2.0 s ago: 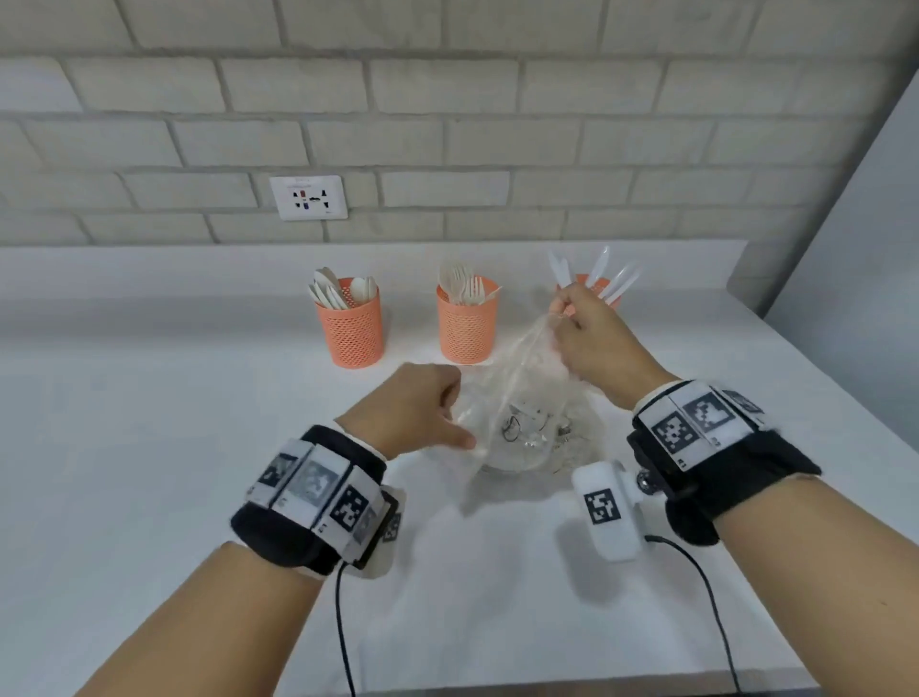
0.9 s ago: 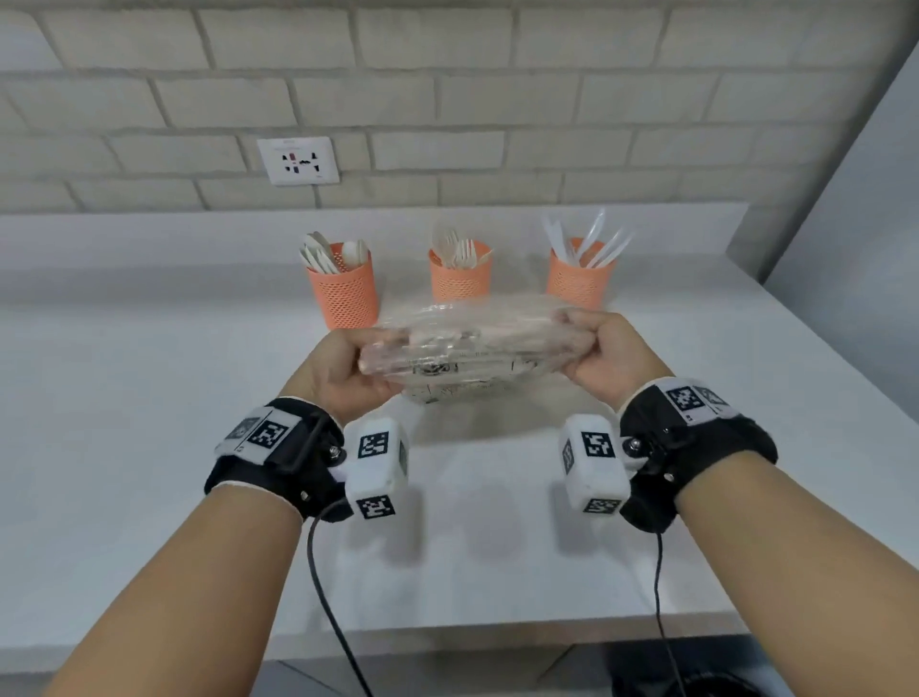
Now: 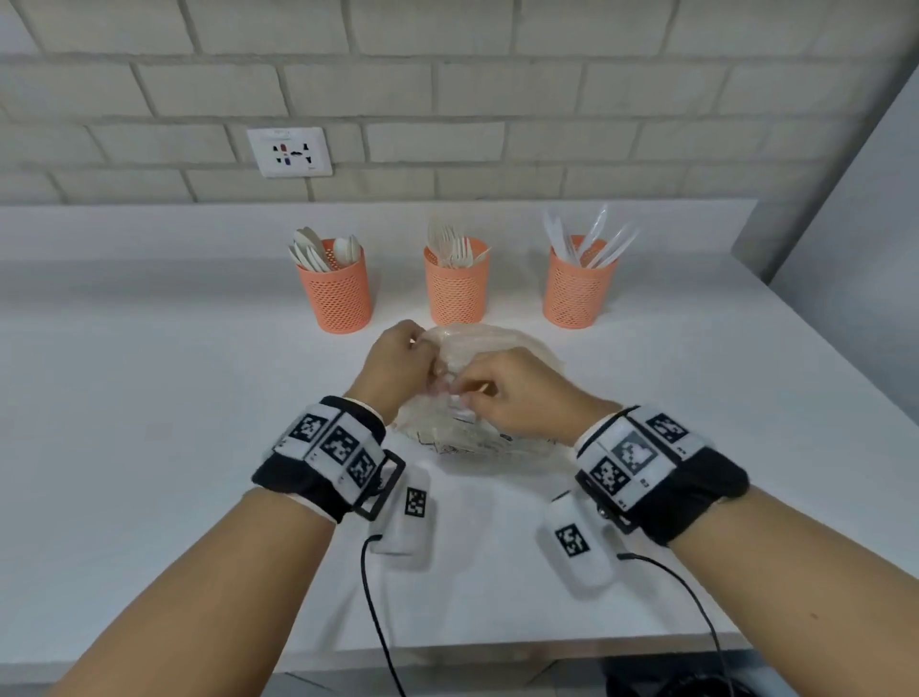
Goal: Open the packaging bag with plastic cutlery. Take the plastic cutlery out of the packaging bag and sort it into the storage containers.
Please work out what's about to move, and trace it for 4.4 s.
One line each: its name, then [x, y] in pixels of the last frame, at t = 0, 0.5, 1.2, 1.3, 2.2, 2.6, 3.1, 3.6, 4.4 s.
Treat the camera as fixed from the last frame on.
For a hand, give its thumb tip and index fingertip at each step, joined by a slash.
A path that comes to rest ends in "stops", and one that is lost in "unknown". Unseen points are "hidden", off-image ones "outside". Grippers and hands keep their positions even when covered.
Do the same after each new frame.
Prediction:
clear plastic cutlery bag: [481, 402] [460, 393] [472, 404] [474, 409] [486, 396] [477, 389] [485, 388] stops
bunch of white plastic cutlery: hidden hidden hidden hidden [547, 329] [557, 305] [568, 261] [598, 245] [541, 261]
left hand: [428, 339]/[434, 352] [411, 356]/[447, 348] [455, 388]/[471, 313] [450, 389]/[476, 311] [477, 350]/[457, 328] [477, 447]/[459, 357] [539, 316]/[525, 274] [515, 305]/[515, 304] [470, 248]/[497, 257]
right hand: [462, 392]/[448, 391] [443, 392]/[452, 371] [471, 393]/[469, 368] [481, 398]/[473, 361] [557, 376]/[529, 326] [558, 351]/[535, 308] [563, 305]/[534, 262] [582, 281]/[563, 254] [530, 295]/[516, 255]

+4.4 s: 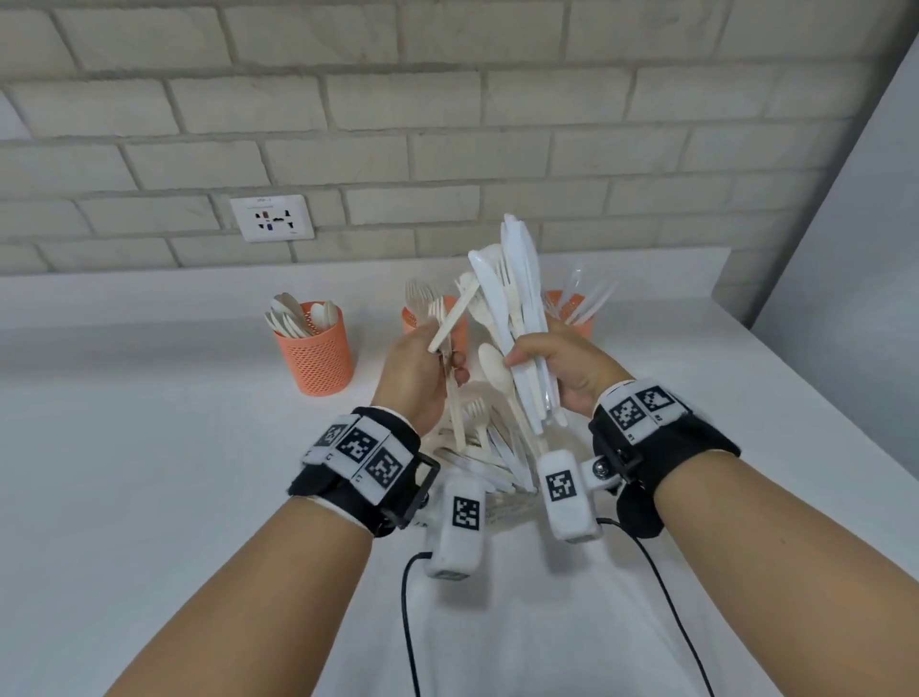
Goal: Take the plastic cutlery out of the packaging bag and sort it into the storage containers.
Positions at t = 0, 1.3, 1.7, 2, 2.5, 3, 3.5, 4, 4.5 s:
bunch of white plastic cutlery: [513, 328] [448, 308] [414, 302] [407, 307] [413, 316] [418, 318] [434, 298] [431, 299] [413, 312]
few white plastic knives: hidden hidden hidden hidden hidden [513, 257] [558, 271] hidden hidden
left hand: [440, 317]/[467, 327] [449, 318]/[469, 308] [412, 308]/[452, 315] [413, 316]/[435, 314] [435, 325]/[446, 311] [441, 320]/[448, 318] [462, 308]/[466, 305] [457, 300]/[461, 294] [450, 324]/[456, 307]
right hand: [503, 361]/[487, 322] [430, 290]/[416, 296] [414, 286]/[414, 300] [414, 289]/[419, 292] [430, 297]/[431, 317] [506, 265]/[498, 270] [551, 272]/[554, 268] [456, 276]/[456, 280] [431, 302]/[422, 296]

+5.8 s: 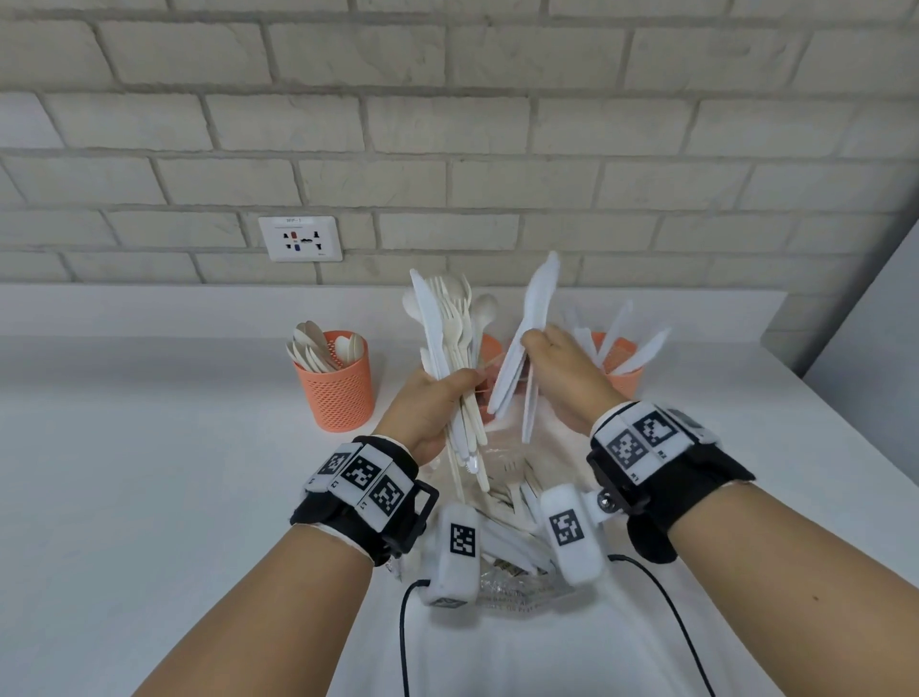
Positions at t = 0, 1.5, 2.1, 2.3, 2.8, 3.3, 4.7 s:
bunch of white plastic cutlery: [452, 362] [447, 337] [441, 355] [431, 355] [425, 355] [430, 352] [439, 338]
few white plastic knives: hidden hidden [483, 317] [493, 317] [475, 309] [481, 324] [568, 323]
left hand: [486, 375]/[494, 367] [483, 366]/[469, 351] [487, 362]/[478, 341] [465, 342]/[477, 350] [456, 347]/[473, 356] [465, 364]/[474, 347] [468, 358]/[475, 342]
right hand: [521, 332]/[507, 349] [431, 353]/[455, 363] [473, 313]/[457, 326] [488, 305]/[476, 325] [457, 341]/[459, 326] [453, 348]/[455, 353] [583, 329]/[576, 328]

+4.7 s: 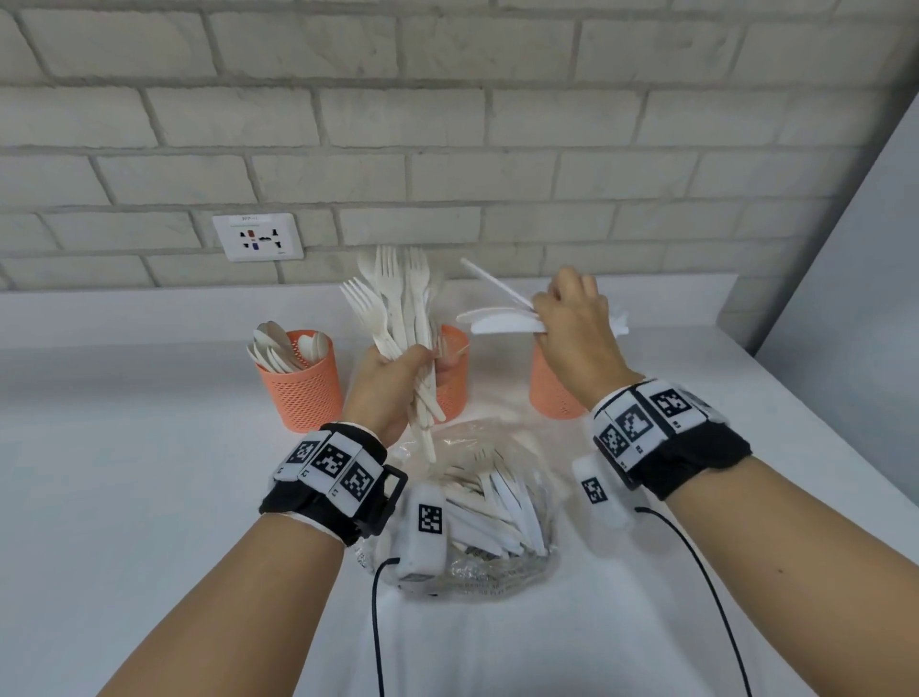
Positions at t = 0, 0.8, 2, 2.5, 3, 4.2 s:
bunch of white plastic cutlery: [402, 333] [409, 334] [409, 348] [413, 339] [405, 336] [361, 340]
single white plastic knife: hidden hidden [449, 325] [592, 274] hidden hidden
left hand: [432, 352]/[438, 335] [437, 339]/[448, 335] [448, 353]/[457, 344] [446, 346]/[453, 341] [446, 354]/[437, 349] [410, 350]/[426, 345]
right hand: [543, 318]/[536, 317] [537, 269]/[559, 244] [445, 330]/[449, 322] [595, 283]/[597, 267] [531, 286]/[521, 271] [400, 336]/[394, 337]

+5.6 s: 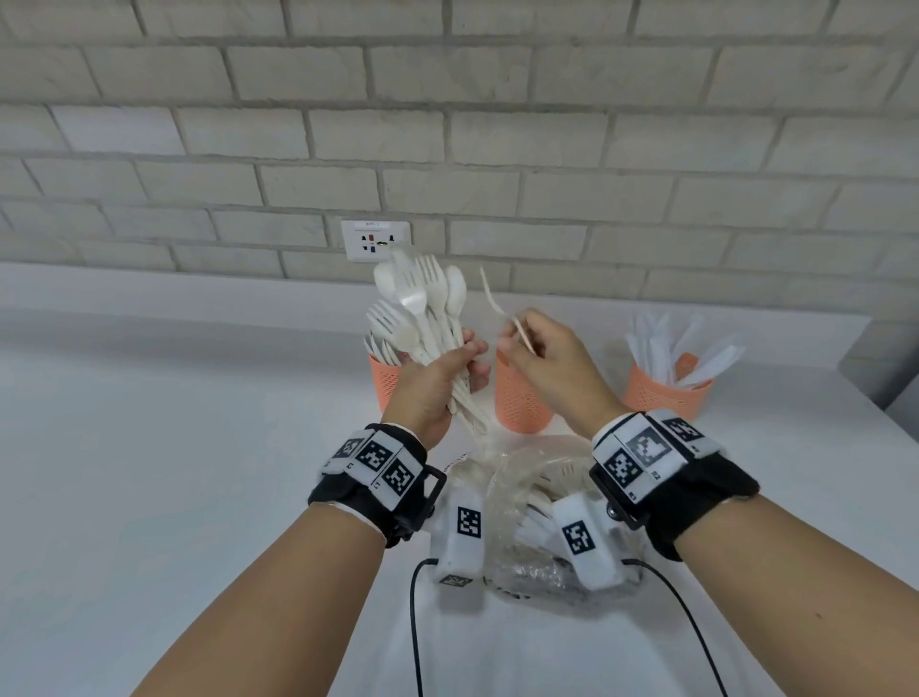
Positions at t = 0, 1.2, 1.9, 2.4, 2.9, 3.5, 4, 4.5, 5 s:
bunch of white plastic cutlery: [428, 333] [439, 350] [456, 346] [455, 343] [434, 336] [432, 329] [478, 314] [490, 341] [450, 359]
bunch of white plastic forks: [508, 313] [493, 295] [511, 332] [503, 343] [589, 263] [523, 348] [528, 354] stops
single white plastic fork: hidden hidden hidden hidden hidden hidden hidden [492, 316] [592, 244]
left hand: [478, 348]/[478, 335] [478, 354]/[484, 357] [502, 398]/[485, 356] [482, 343]/[484, 356] [459, 343]/[460, 343] [454, 337]/[459, 338] [483, 355]/[487, 345] [496, 371]/[492, 340] [464, 372]/[471, 366]
right hand: [502, 339]/[500, 347] [479, 308]/[480, 311] [468, 353]/[469, 358] [479, 342]/[472, 360] [561, 265]/[565, 262] [526, 317]/[509, 320] [475, 282]/[488, 250] [490, 308]/[477, 302] [627, 191]/[618, 196]

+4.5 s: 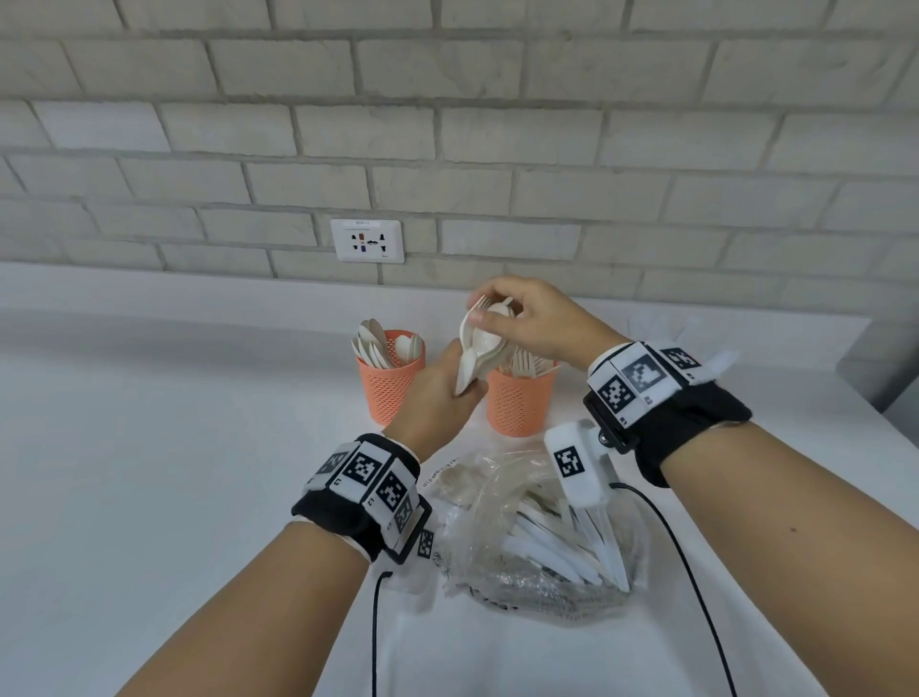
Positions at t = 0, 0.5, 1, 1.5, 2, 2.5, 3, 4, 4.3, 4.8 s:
clear plastic cutlery bag: [534, 535] [534, 535] [534, 535] [534, 535] [534, 535] [534, 535] [534, 535] [518, 524] [527, 522] [514, 525]
bunch of white plastic cutlery: [478, 345] [437, 363] [419, 357] [402, 302] [475, 264] [403, 282] [368, 352] [382, 362] stops
single white plastic fork: [480, 319] [583, 245] hidden hidden hidden hidden hidden hidden hidden hidden
orange mesh spoon cup: [389, 382] [389, 382] [389, 382] [389, 382] [381, 376] [377, 398] [380, 404] stops
left hand: [484, 376]/[480, 344] [452, 377]/[459, 370] [441, 360]/[448, 368] [427, 293]/[426, 330] [412, 376]/[344, 313] [401, 390]/[355, 316] [401, 392]/[354, 319] [521, 537]/[508, 542] [472, 520]/[497, 487] [493, 579]/[506, 471]
right hand: [477, 311]/[464, 305] [618, 191]/[609, 195] [518, 300]/[516, 285] [393, 339]/[377, 316] [449, 266]/[453, 274] [373, 289]/[387, 301] [374, 291]/[370, 307] [533, 540]/[527, 539] [532, 556]/[550, 509] [515, 545]/[526, 505]

